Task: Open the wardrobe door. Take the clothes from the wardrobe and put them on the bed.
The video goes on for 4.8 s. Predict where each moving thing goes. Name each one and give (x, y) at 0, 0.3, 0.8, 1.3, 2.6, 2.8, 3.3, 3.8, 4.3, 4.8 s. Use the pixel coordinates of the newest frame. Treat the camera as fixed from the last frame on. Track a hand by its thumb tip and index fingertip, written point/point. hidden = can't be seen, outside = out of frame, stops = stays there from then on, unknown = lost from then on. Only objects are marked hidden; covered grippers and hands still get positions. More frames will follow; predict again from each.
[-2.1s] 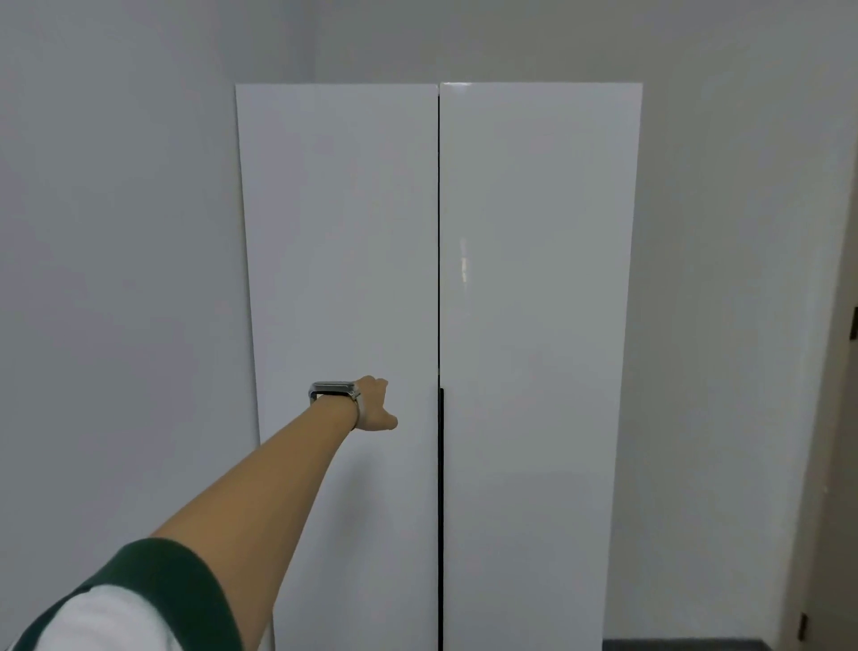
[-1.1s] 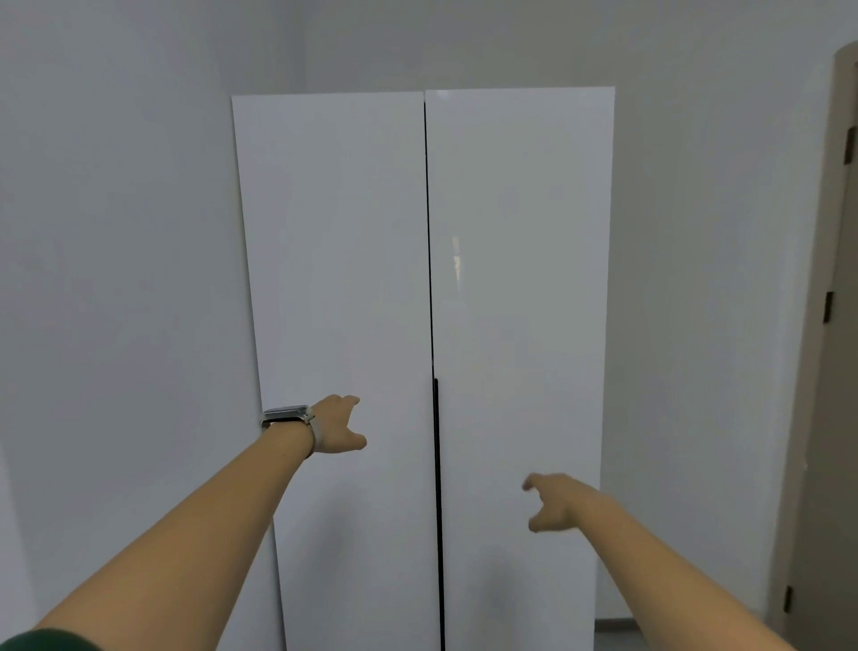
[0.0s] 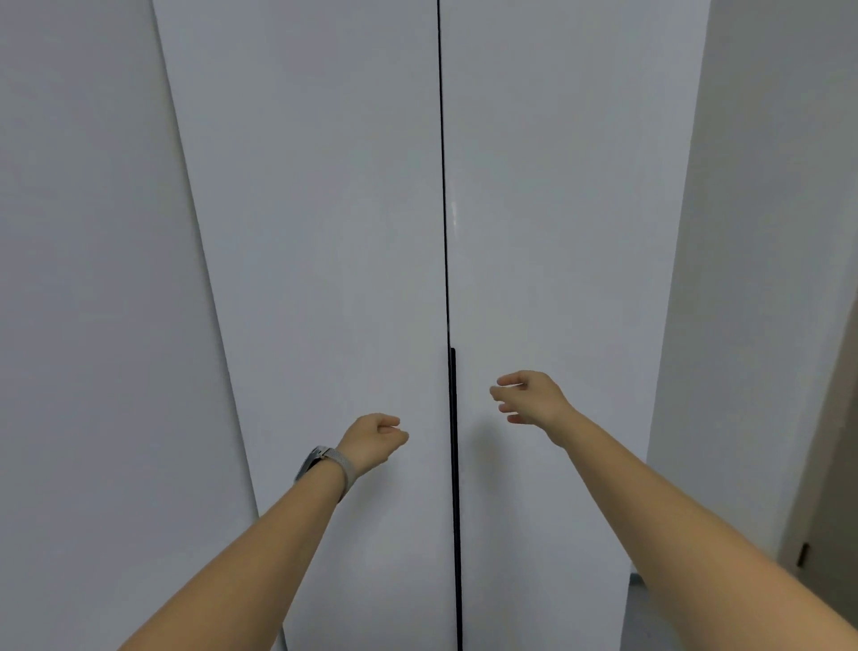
white wardrobe door with black handle: (556, 376) (556, 376) (555, 372) (559, 404) (679, 461) (708, 456) (740, 476) (721, 457) stops
plain white wardrobe door: (342, 376) (342, 376) (342, 376) (342, 376) (342, 376) (342, 376) (342, 376) (342, 376) (324, 369) (328, 380)
left hand: (405, 436)/(397, 421) (425, 428)/(420, 420) (452, 422)/(436, 411) (483, 432)/(477, 426) (785, 566)/(734, 554) outside/(803, 560) (753, 570)/(741, 557) (525, 458)/(528, 466) (441, 388)/(433, 380) (453, 382)/(439, 383)
right hand: (492, 391)/(498, 384) (455, 359)/(461, 363) (452, 350)/(464, 363) (466, 371)/(477, 389) (745, 465)/(803, 504) (836, 470)/outside outside (593, 483)/(585, 465) (442, 435)/(455, 416) (442, 417)/(438, 440)

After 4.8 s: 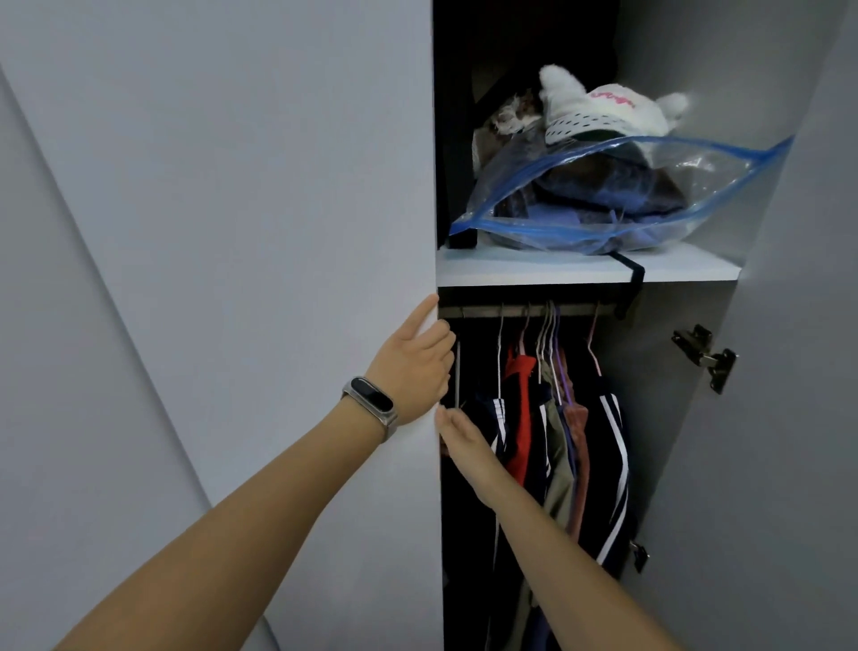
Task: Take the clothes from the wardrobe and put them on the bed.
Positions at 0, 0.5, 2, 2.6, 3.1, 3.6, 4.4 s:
plain white wardrobe door: (282, 342) (291, 398) (119, 479) (189, 466) stops
left hand: (445, 362)/(427, 360) (406, 461)/(393, 437) outside (234, 628)/(233, 583) (393, 507)/(401, 510) (397, 463)/(388, 448) (388, 415)/(390, 400)
right hand: (430, 404)/(424, 431) (407, 496)/(390, 516) outside (404, 641)/(403, 595) (493, 520)/(492, 492) (453, 455)/(452, 431) (455, 405)/(464, 384)

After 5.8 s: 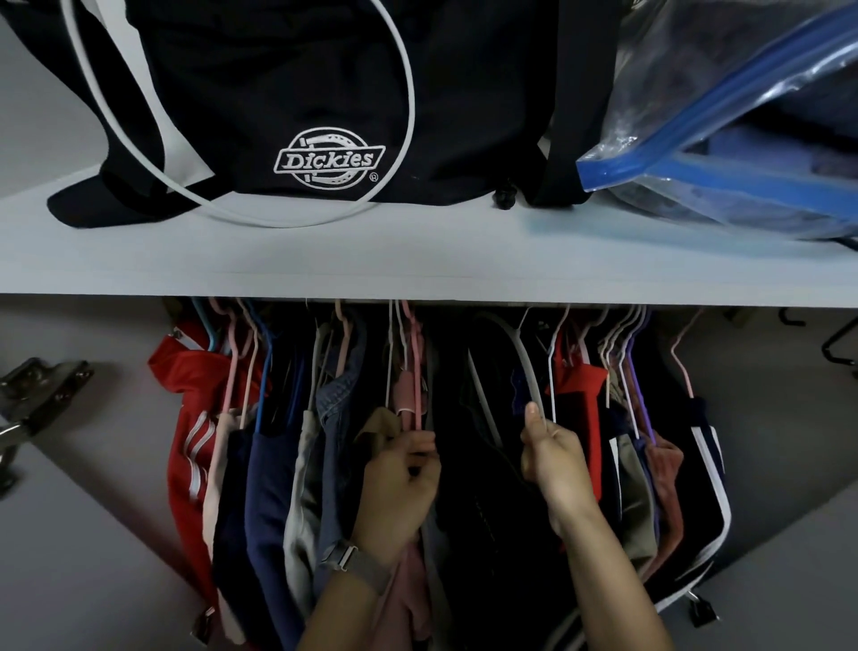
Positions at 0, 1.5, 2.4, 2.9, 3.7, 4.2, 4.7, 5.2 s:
black garment on grey hanger: (503, 510) (531, 569) (555, 585) (562, 593) outside outside outside hidden
grey printed T-shirt on pink hanger: (436, 537) (446, 539) (448, 535) (457, 542) (434, 582) outside outside outside
left hand: (430, 454)/(440, 433) (453, 450)/(437, 438) (445, 430)/(454, 443) (463, 454)/(470, 479) (436, 604)/(450, 635) outside outside unknown
right hand: (530, 403)/(541, 448) (596, 501)/(630, 564) (614, 505)/(653, 571) (621, 515)/(662, 588) (656, 601)/outside outside outside unknown

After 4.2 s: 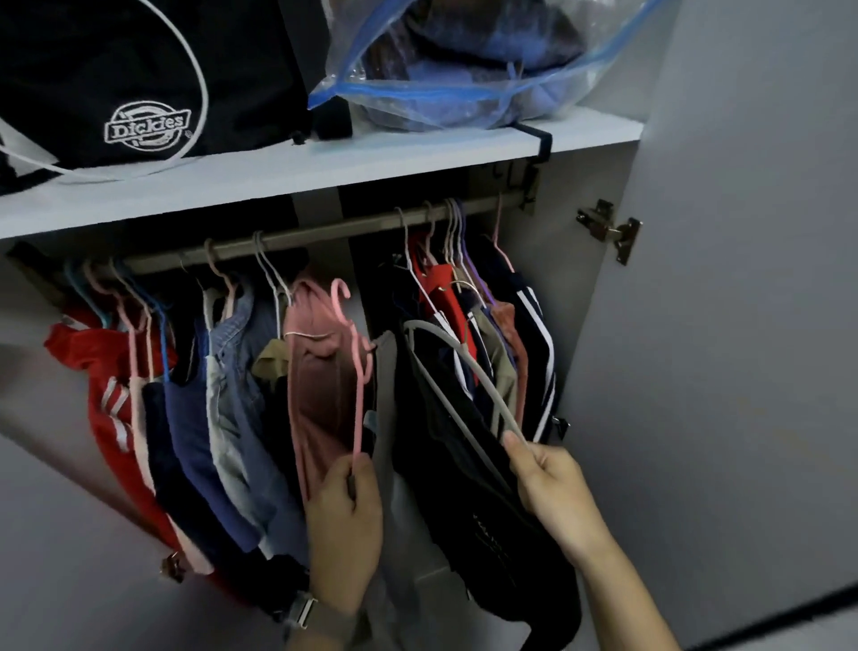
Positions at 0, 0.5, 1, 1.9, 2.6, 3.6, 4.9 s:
black garment on grey hanger: (483, 503) outside outside hidden hidden hidden hidden
grey printed T-shirt on pink hanger: (389, 517) outside outside hidden hidden hidden hidden
left hand: (362, 453)/(375, 480) (449, 585)/(451, 637) outside unknown
right hand: (501, 433)/(534, 482) outside outside unknown

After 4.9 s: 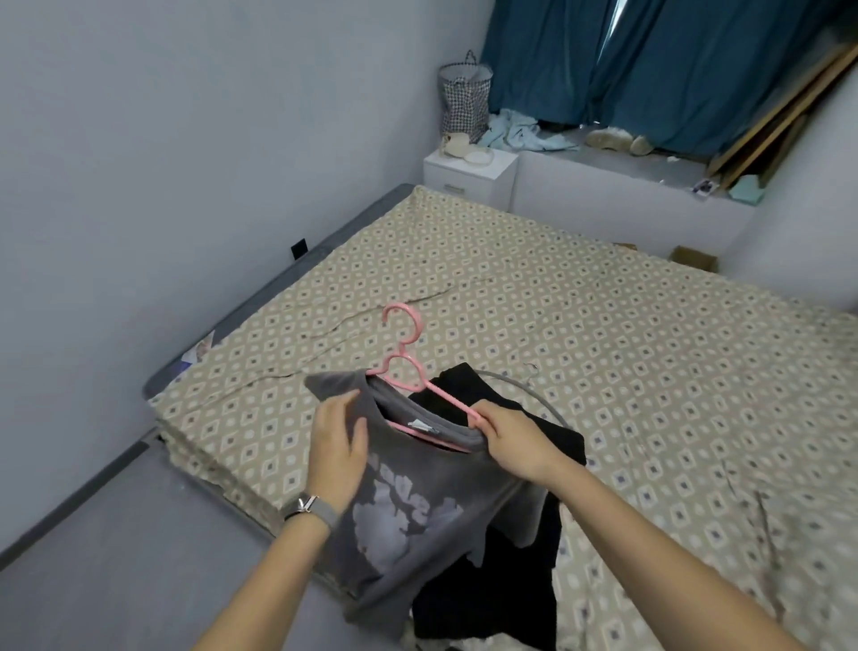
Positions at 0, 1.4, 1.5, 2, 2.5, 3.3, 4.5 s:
grey printed T-shirt on pink hanger: (409, 503) (303, 538) (299, 537) (317, 547) (274, 562) (447, 522) (480, 446)
left hand: (360, 421)/(359, 395) (201, 378)/(202, 410) (205, 372)/(213, 399) (243, 382)/(245, 411) (183, 368)/(190, 397) (411, 377)/(393, 394) (428, 384)/(435, 376)
right hand: (476, 418)/(474, 435) (467, 448)/(465, 448) (456, 439)/(461, 454) (429, 431)/(442, 451) (395, 441)/(412, 467) (556, 446)/(558, 465) (546, 384)/(551, 372)

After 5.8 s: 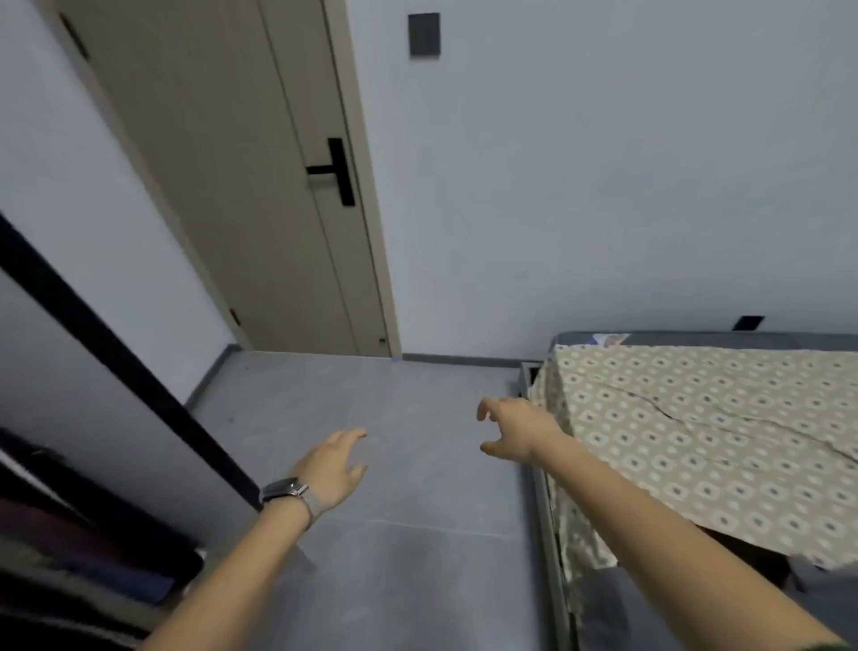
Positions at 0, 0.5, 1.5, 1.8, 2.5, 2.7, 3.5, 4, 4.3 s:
left hand: (364, 461)/(365, 430) (92, 577)/(75, 546) outside outside outside outside outside outside outside
right hand: (479, 443)/(480, 413) (200, 501)/(187, 464) outside outside outside outside outside outside outside

